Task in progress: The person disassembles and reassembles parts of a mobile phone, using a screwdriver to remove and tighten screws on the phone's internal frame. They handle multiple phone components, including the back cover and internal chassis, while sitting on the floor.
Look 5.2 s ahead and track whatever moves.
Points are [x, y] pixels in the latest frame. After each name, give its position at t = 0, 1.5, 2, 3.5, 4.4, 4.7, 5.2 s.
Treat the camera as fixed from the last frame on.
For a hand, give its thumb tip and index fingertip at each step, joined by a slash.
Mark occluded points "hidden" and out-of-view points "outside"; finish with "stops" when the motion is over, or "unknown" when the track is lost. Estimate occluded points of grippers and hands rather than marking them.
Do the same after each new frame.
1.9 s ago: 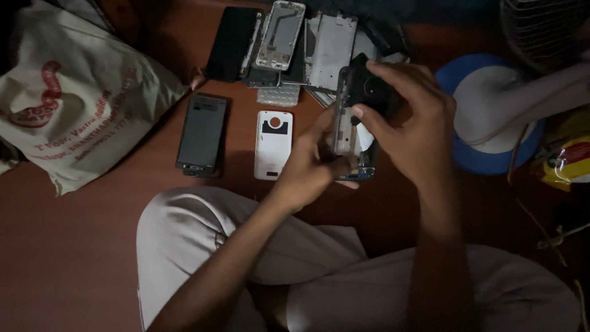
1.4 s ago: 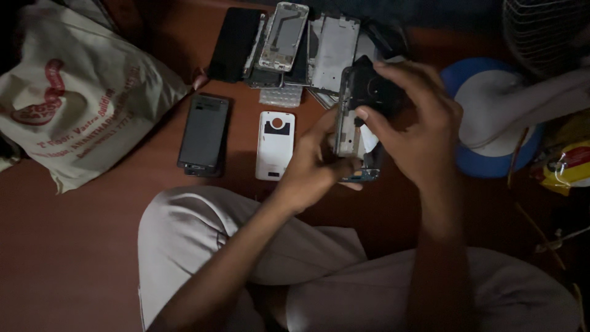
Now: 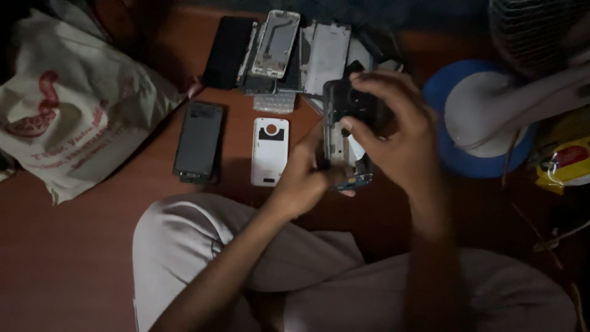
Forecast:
opened phone chassis with white sticker: [348, 135] [348, 135] [350, 136] [276, 102] [276, 93] stops
black plastic camera-area cover: [356, 100] [356, 99] [354, 100] [268, 64] [253, 61] [259, 59] [261, 64]
small black plastic bottom cover: hidden hidden hidden [321, 164] [306, 131] [302, 132] [301, 134]
left hand: [347, 172]/[347, 119] [348, 171]/[350, 125] [350, 171]/[351, 127] [237, 81]/[257, 100] [236, 85]/[271, 85] [245, 88]/[275, 83] [245, 88]/[280, 92]
right hand: [341, 121]/[358, 82] [348, 119]/[361, 88] [345, 121]/[357, 85] [322, 172]/[321, 159] [328, 124]/[328, 117] [318, 128]/[322, 114] [319, 136]/[314, 111]

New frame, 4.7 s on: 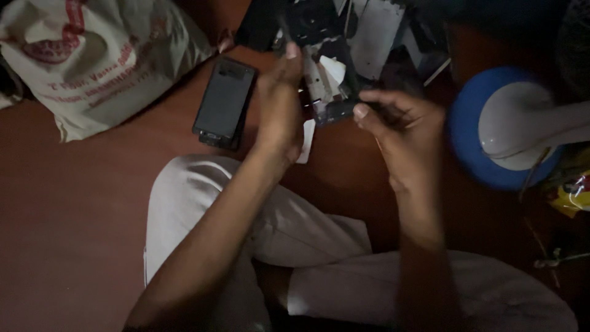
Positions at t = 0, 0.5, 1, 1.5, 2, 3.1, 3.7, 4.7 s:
opened phone chassis with white sticker: [324, 65] [324, 66] [326, 66] [324, 68] [324, 69] [318, 62] [317, 63] [351, 60]
black plastic camera-area cover: [312, 20] [312, 27] [316, 28] [314, 30] [314, 32] [300, 25] [298, 26] [350, 22]
small black plastic bottom cover: [337, 111] [338, 112] [338, 114] [334, 117] [334, 117] [343, 106] [340, 107] [350, 115]
left hand: [291, 49]/[319, 53] [291, 49]/[323, 63] [292, 50]/[326, 68] [292, 52]/[326, 73] [293, 52]/[324, 80] [288, 47]/[318, 67] [289, 51]/[320, 67] [351, 114]/[341, 72]
right hand: [356, 110]/[363, 95] [356, 118]/[358, 90] [355, 116]/[356, 93] [349, 120]/[350, 102] [341, 123]/[342, 101] [361, 98]/[362, 80] [353, 98]/[363, 79] [370, 111]/[378, 91]

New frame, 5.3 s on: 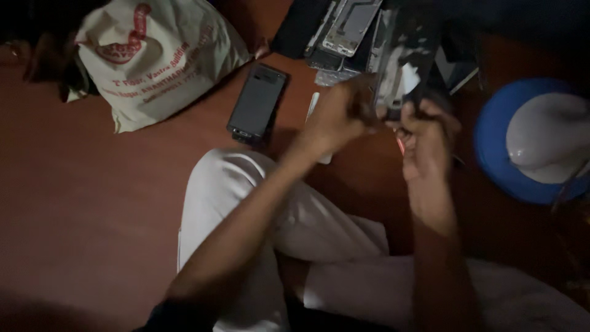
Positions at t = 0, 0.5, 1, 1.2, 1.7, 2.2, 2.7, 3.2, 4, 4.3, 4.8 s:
opened phone chassis with white sticker: [404, 66] [421, 58] [387, 72] [373, 75] [358, 79] [349, 85] [344, 82] [380, 105] [392, 91] [254, 54] [271, 69]
white and gold back cover: [318, 124] [340, 126] [368, 93] [368, 74] [347, 62] [353, 66] [350, 67] hidden hidden hidden hidden
black plastic camera-area cover: [411, 30] [434, 27] [395, 42] [380, 43] [365, 46] hidden hidden hidden hidden hidden hidden
small black plastic bottom cover: [395, 114] [384, 113] [372, 111] [361, 116] [346, 117] hidden hidden hidden hidden hidden hidden
left hand: [374, 126]/[378, 79] [331, 126]/[316, 102] [361, 72]/[360, 69] [369, 52]/[369, 52] [357, 43]/[328, 27] [376, 81]/[334, 32] [368, 87]/[337, 36] [364, 122]/[363, 121] [344, 114]/[335, 91] [250, 56]/[244, 41] [276, 82]/[261, 59]
right hand: [408, 116]/[418, 104] [401, 105]/[413, 101] [376, 107]/[382, 102] [365, 110]/[370, 102] [360, 108]/[357, 101] [341, 123]/[329, 122] [341, 135]/[333, 125] [401, 100]/[410, 94] [416, 97]/[419, 92] [461, 85]/[472, 82] [460, 64]/[499, 53]

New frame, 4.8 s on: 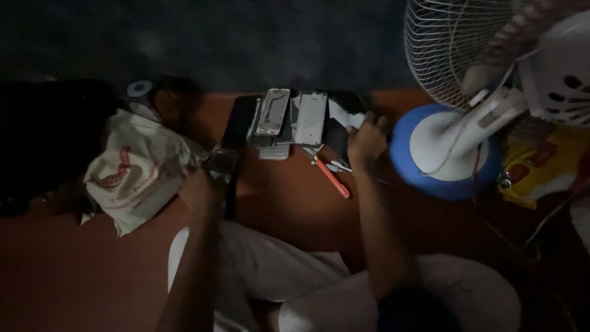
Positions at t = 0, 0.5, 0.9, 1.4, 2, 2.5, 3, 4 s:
opened phone chassis with white sticker: [218, 171] [217, 177] [200, 187] stops
black phone screen with metal frame and ribbon cables: [241, 120] [241, 120] [241, 120] [241, 120] [238, 124] [214, 96] [239, 92] [235, 86]
grey phone frame with dark rim: hidden [334, 115] [332, 122] [324, 124] [321, 125] [322, 125] [318, 128] [315, 131]
left hand: [220, 179]/[206, 167] [239, 174]/[225, 148] [246, 180]/[231, 152] [255, 175]/[248, 158] [242, 135]/[226, 119] [205, 107]/[221, 96] [239, 116]/[244, 94] [242, 113]/[244, 86]
right hand: [351, 127]/[370, 113] [348, 129]/[353, 127] [348, 138]/[346, 137] [322, 146]/[335, 136] [323, 146]/[335, 138] [326, 142]/[339, 133] [320, 148]/[332, 141] [314, 156]/[325, 150]

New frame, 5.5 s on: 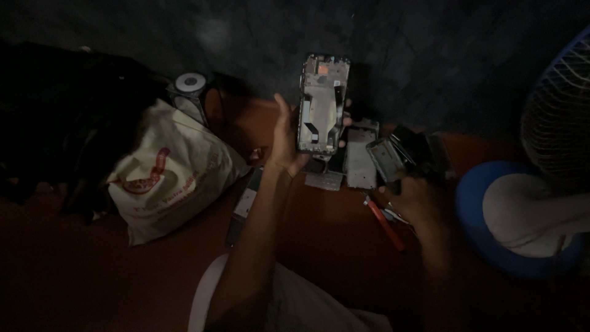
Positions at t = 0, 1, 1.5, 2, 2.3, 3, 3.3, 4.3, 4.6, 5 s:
black phone screen with metal frame and ribbon cables: [323, 103] [274, 136] stops
silver display backplate: [361, 157] [379, 143] [399, 163] [394, 154] [390, 149] [374, 152] [373, 150] [380, 151] stops
grey phone frame with dark rim: [387, 161] [401, 170] [408, 175] [407, 169] [406, 166] [404, 157] [404, 158] [411, 157] [416, 186] [416, 186]
dark translucent phone cover: hidden [446, 157] [446, 157] [446, 157] [446, 157] [446, 157] [446, 157] [446, 157] [457, 149] [464, 148]
left hand: [274, 91]/[336, 88] [322, 169]/[332, 137] [302, 167]/[310, 133] [305, 158]/[316, 146] [336, 186]/[356, 155] [315, 175]/[312, 168] [311, 180]/[309, 172] [323, 180]/[324, 178] [331, 174]/[344, 164] [334, 173]/[346, 163]
right hand: [382, 190]/[393, 179] [384, 172]/[386, 144] [367, 193]/[357, 164] [383, 181]/[381, 150] [394, 181]/[399, 139] [382, 188]/[381, 157] [380, 188]/[381, 156] [389, 181]/[395, 161] [442, 174]/[448, 166] [428, 171]/[438, 164]

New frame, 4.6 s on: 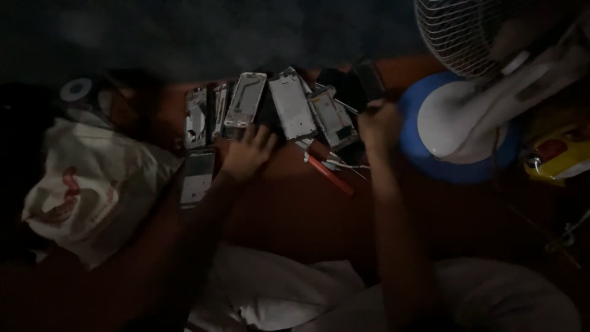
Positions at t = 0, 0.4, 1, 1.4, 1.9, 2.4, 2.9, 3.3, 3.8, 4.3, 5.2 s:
thin black glass panel: hidden hidden hidden [324, 103] [288, 114] [270, 110] [259, 114] [254, 117] [250, 125] [243, 131] [243, 131]
dark glossy phone with silver inner side: hidden hidden hidden hidden [334, 96] [349, 96] [344, 97] [336, 101] [290, 123] [276, 141] [282, 140]
left hand: [263, 147]/[272, 132] [267, 145]/[274, 131] [297, 148]/[295, 132] [299, 146]/[297, 131] [273, 126]/[270, 116] [276, 129]/[260, 114] [265, 128]/[257, 117] [265, 129]/[257, 118] [275, 140]/[267, 123] [257, 143]/[270, 126] [289, 152]/[279, 134]
right hand: [364, 113]/[369, 103] [353, 114]/[362, 103] [348, 97]/[353, 68] [324, 114]/[332, 93] [301, 142]/[294, 120] [359, 116]/[359, 106] [352, 119]/[353, 115] [348, 122]/[345, 109] [308, 139]/[308, 127] [283, 169]/[304, 138] [311, 145]/[295, 148]

